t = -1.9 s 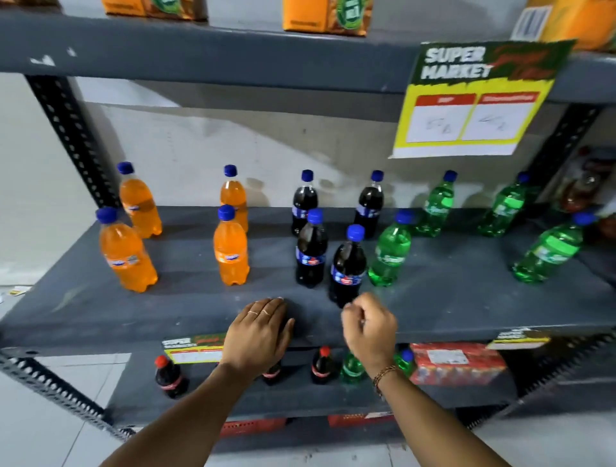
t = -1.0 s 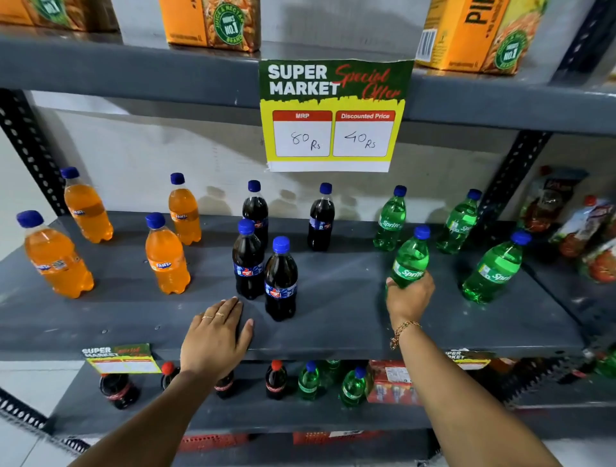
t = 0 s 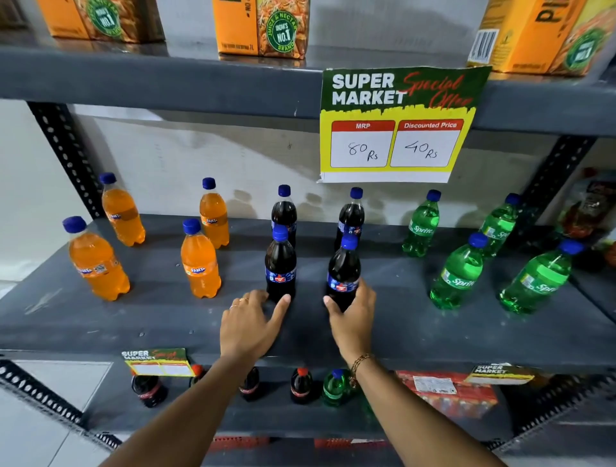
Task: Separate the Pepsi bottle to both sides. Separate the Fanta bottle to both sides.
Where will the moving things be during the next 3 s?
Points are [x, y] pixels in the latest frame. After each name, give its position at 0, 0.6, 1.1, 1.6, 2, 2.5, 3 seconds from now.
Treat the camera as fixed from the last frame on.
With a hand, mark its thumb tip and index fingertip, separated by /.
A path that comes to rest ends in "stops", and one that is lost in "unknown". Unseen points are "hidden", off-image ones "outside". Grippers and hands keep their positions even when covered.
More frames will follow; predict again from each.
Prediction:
Pepsi bottle with blue cap: [344, 275] [359, 269] stops
left hand: [286, 295]/[266, 300] [289, 292]/[265, 277] [357, 302]/[329, 272] [362, 303]/[340, 271] [305, 298]/[297, 287] [127, 281]/[74, 275] [121, 285]/[104, 273]
right hand: [325, 297]/[350, 275] [342, 292]/[371, 273] [431, 290]/[472, 280] [424, 288]/[467, 280] [393, 302]/[407, 308] [188, 297]/[228, 270] [182, 287]/[212, 270]

